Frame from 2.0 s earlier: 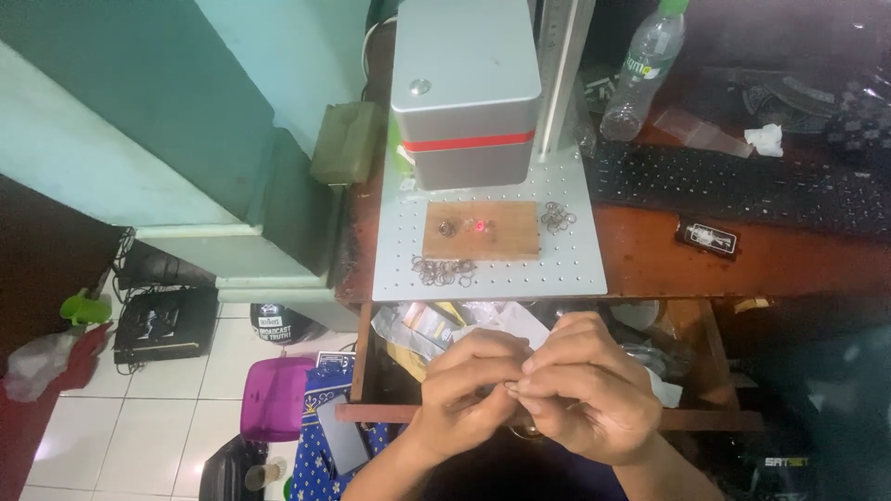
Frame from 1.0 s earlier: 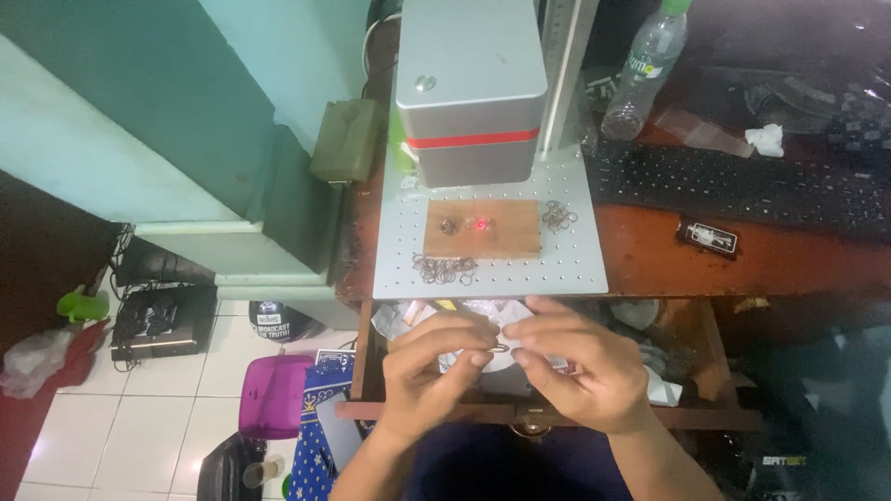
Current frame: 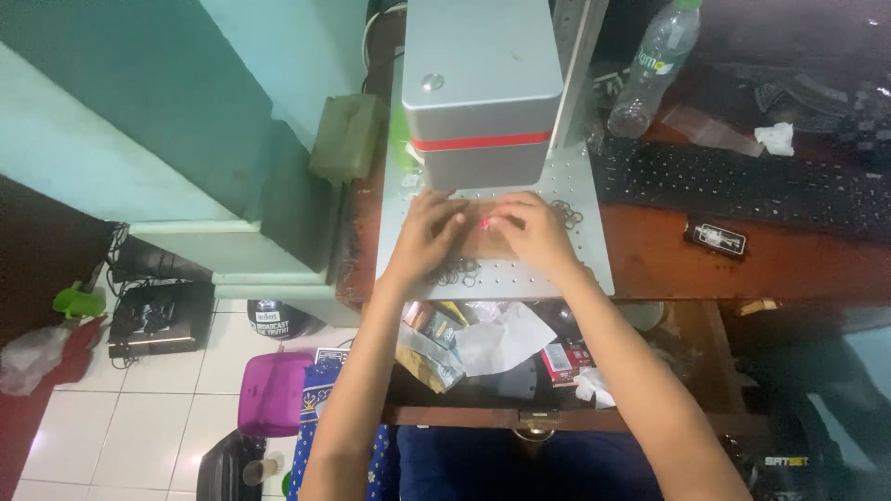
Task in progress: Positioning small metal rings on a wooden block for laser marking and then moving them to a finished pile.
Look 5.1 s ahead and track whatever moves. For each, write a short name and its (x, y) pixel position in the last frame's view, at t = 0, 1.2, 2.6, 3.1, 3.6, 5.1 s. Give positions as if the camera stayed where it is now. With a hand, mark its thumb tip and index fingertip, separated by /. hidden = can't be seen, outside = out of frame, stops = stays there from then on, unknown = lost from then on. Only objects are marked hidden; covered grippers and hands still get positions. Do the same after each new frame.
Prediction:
left hand: (468, 215)/(468, 204) (478, 218)/(478, 214) stops
right hand: (492, 222)/(493, 216) (628, 149)/(635, 145) (495, 226)/(492, 220) (495, 225)/(491, 220) (493, 224)/(492, 219) (504, 217)/(502, 210)

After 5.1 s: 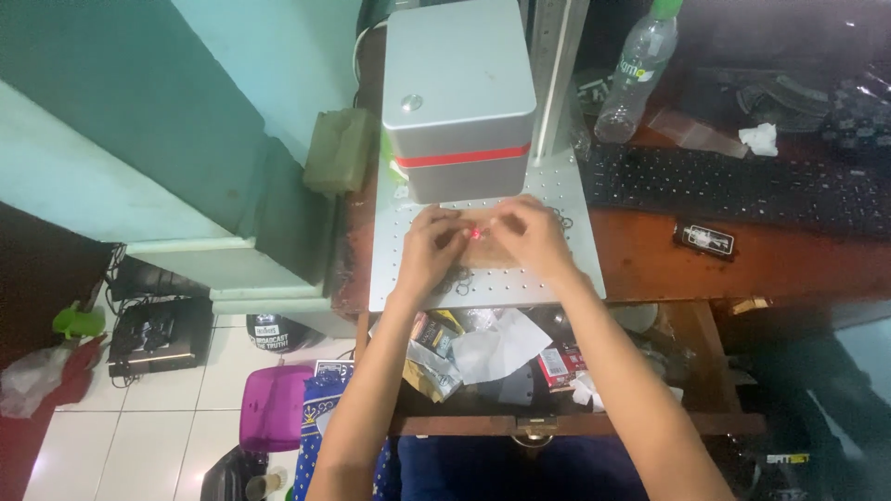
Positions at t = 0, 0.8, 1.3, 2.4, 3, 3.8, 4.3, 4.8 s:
small metal ring: (475, 232) hidden hidden (478, 279) (486, 314) (503, 362) (506, 366) (502, 371)
left hand: (470, 232)/(470, 225) (422, 203)/(446, 201) (433, 214)/(447, 205) (483, 279)/(483, 277) (482, 314)/(485, 318) (489, 363)/(491, 363) (488, 375)/(496, 366) (478, 382)/(492, 377)
right hand: (494, 225)/(492, 219) (450, 247)/(450, 228) (445, 236)/(448, 231) (482, 276)/(476, 272) (490, 316)/(484, 312) (510, 365)/(512, 353) stops

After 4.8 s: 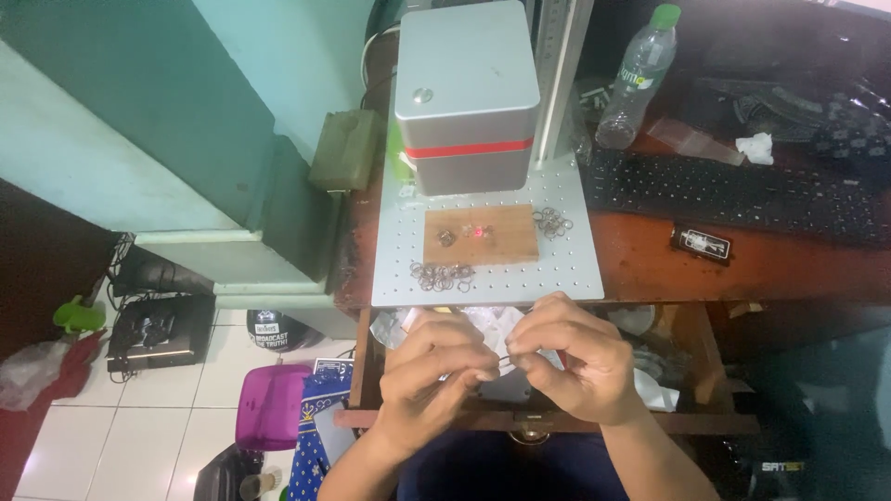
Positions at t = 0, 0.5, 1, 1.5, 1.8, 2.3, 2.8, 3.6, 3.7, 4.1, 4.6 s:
small metal ring: (504, 362) (506, 343) (497, 345) (481, 260) (475, 232) hidden hidden (475, 231) stops
left hand: (481, 370)/(495, 366) (490, 342)/(498, 337) (488, 344)/(494, 341) (449, 232)/(446, 222) (466, 225)/(470, 219) (441, 216)/(444, 212) (451, 222)/(454, 218) (470, 230)/(470, 225) stops
right hand: (516, 357)/(512, 351) (515, 349)/(514, 345) (500, 353)/(502, 341) (520, 226)/(523, 219) (489, 230)/(486, 222) (537, 214)/(540, 208) (518, 225)/(518, 220) (481, 231)/(482, 226) stops

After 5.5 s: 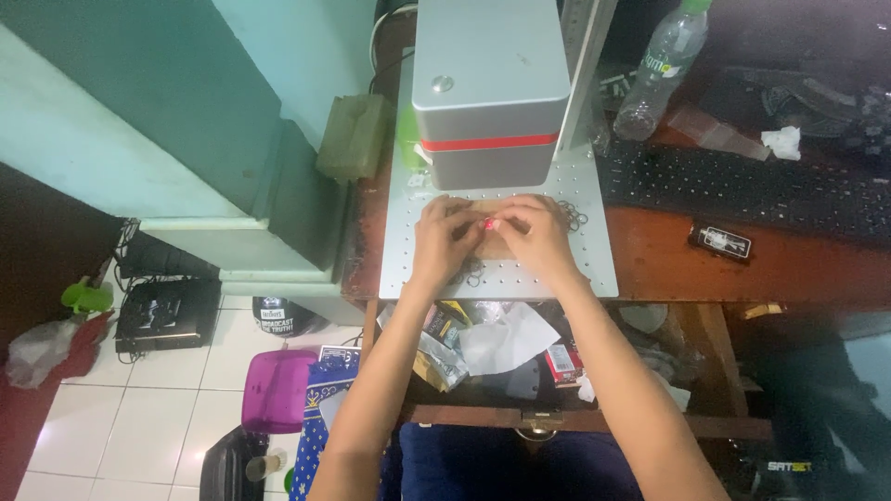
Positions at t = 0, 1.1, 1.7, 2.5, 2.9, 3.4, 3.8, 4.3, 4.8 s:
small metal ring: (489, 224) (490, 224) (490, 224) (489, 225) (489, 225) (489, 225) (496, 265) (513, 364) (520, 403)
left hand: (481, 225)/(483, 220) (481, 223)/(483, 218) (480, 224)/(482, 219) (480, 227)/(483, 220) (482, 227)/(483, 221) (480, 227)/(482, 220) (488, 237)/(493, 227) (502, 359)/(507, 362) (504, 392)/(510, 394)
right hand: (496, 223)/(496, 218) (496, 222)/(498, 219) (495, 221)/(497, 219) (494, 222)/(496, 219) (495, 225)/(497, 222) (498, 223)/(499, 219) (517, 253)/(519, 250) (524, 359)/(527, 354) (540, 399)/(537, 391)

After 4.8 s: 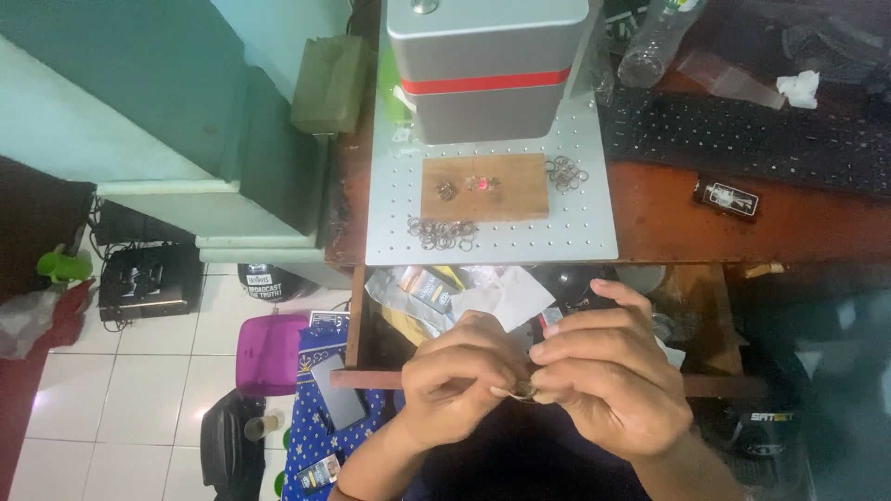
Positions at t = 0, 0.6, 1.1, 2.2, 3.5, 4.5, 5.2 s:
small metal ring: (521, 392) (534, 432) (531, 394) hidden hidden hidden hidden
small metal ring: hidden hidden hidden (555, 178) (495, 317) (515, 290) (488, 197)
left hand: (504, 381)/(510, 382) (536, 430)/(533, 412) (518, 389)/(522, 387) (438, 185)/(445, 175) (483, 316)/(497, 306) (497, 292)/(502, 294) (468, 193)/(465, 182)
right hand: (544, 388)/(540, 377) (561, 434)/(549, 418) (564, 357)/(560, 355) (564, 185)/(559, 174) (503, 318)/(506, 332) (517, 294)/(514, 285) (501, 204)/(501, 195)

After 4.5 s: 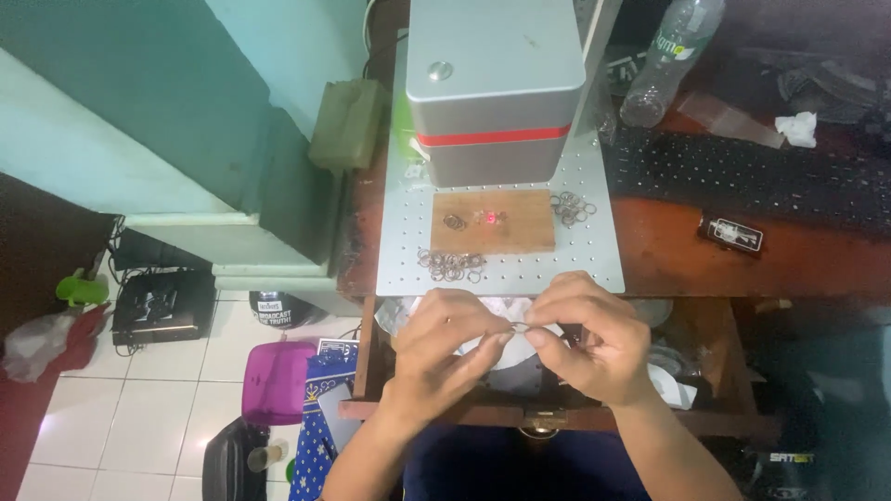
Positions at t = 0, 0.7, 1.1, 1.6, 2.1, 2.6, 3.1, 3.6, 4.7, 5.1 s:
small metal ring: (521, 327) (495, 233) (490, 219) stops
left hand: (504, 328)/(508, 331) (475, 230)/(473, 219) (473, 208)/(474, 200) (483, 218)/(484, 210) (485, 220)/(485, 215) stops
right hand: (523, 330)/(520, 322) (507, 240)/(508, 231) (498, 216)/(499, 212) (496, 220)/(496, 214) (652, 155)/(659, 131) (605, 147)/(613, 125) (497, 220)/(495, 214) stops

